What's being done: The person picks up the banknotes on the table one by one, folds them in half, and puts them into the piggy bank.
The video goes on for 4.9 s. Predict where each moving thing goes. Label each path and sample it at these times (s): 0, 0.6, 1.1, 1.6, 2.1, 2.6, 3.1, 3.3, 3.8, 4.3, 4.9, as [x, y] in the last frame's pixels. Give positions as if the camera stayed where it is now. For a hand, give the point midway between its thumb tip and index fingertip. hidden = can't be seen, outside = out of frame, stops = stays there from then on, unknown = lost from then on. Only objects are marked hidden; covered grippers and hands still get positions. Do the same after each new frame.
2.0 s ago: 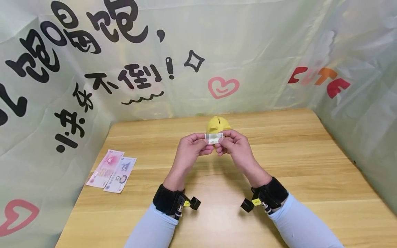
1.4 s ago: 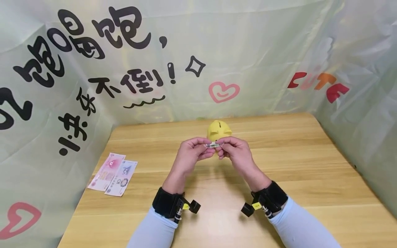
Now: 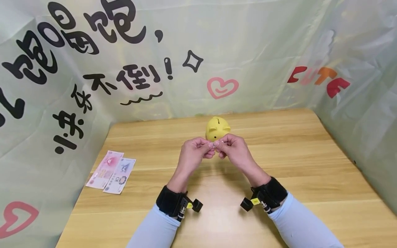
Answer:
green and white banknote: [215, 144] [217, 140] [227, 114] [220, 112] hidden hidden hidden hidden hidden hidden hidden
left hand: [217, 145] [215, 144] [219, 123] [225, 127] [223, 124] [224, 125] [222, 124] [222, 124] [223, 124] [192, 135] [141, 157]
right hand: [219, 144] [221, 138] [230, 111] [224, 110] [222, 116] [222, 119] [224, 121] [224, 122] [224, 120] [231, 124] [241, 135]

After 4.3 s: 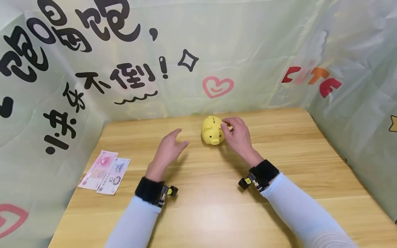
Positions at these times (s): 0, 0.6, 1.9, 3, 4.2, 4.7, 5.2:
blue-purple banknote: [114, 176] [114, 176] [178, 158] [198, 146] [204, 143] [204, 148] [206, 155]
left hand: [188, 135] [136, 157] [179, 156] [202, 137] [200, 142] [201, 139] [209, 145]
right hand: [226, 123] [236, 135] [233, 138] [207, 148] [218, 140] [219, 142] [212, 144]

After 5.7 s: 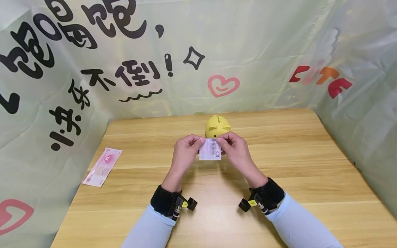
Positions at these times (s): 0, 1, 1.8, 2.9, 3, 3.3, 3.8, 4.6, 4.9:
blue-purple banknote: [210, 149] [210, 137] [212, 142] [210, 144] [209, 143] [210, 140] [209, 141] [213, 144] [212, 146]

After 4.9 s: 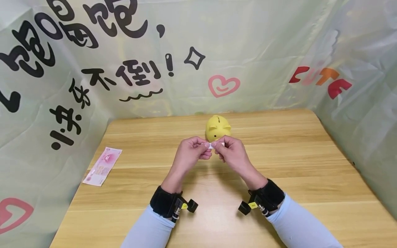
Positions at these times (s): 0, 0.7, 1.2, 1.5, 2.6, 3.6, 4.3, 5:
blue-purple banknote: [213, 145] [214, 138] [225, 125] [229, 110] [222, 110] hidden hidden hidden
left hand: [213, 145] [210, 140] [213, 132] [218, 122] [224, 123] stops
right hand: [217, 146] [221, 137] [230, 122] [233, 106] [223, 109] [222, 117] [222, 122] [225, 121]

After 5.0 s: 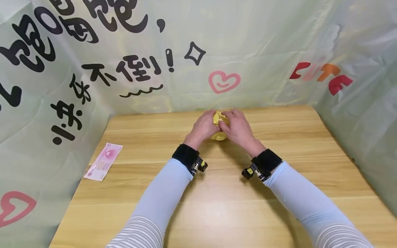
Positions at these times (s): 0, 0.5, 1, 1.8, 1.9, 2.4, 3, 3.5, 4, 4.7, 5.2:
pink banknote: [104, 162] [104, 162] [104, 162] [119, 153] [127, 151] [167, 146] [181, 148] [189, 150] [190, 144] [218, 144] [197, 134]
left hand: [223, 119] [189, 129] [140, 142] [154, 151] [160, 150] [195, 152] [199, 155] [194, 149] [191, 137] [216, 135] [191, 121]
right hand: [225, 117] [240, 122] [246, 126] [244, 129] [244, 129] [244, 130] [243, 130] [242, 130] [244, 123] [219, 133] [211, 144]

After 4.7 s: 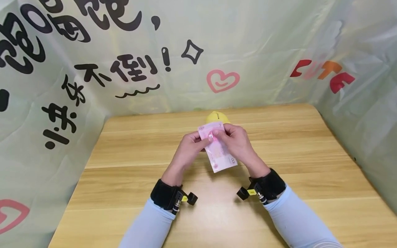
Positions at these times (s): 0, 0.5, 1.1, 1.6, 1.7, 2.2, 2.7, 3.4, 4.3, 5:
pink banknote: [217, 147] [195, 137] [197, 131] [206, 134] [208, 135] [207, 142] [207, 141] [210, 147] [207, 134] [206, 136]
left hand: [215, 136] [189, 122] [183, 120] [200, 134] [202, 135] [200, 132] [201, 129] [210, 135] [202, 132] [201, 130]
right hand: [218, 134] [210, 146] [216, 139] [216, 138] [217, 136] [220, 132] [222, 130] [217, 137] [219, 132] [220, 135]

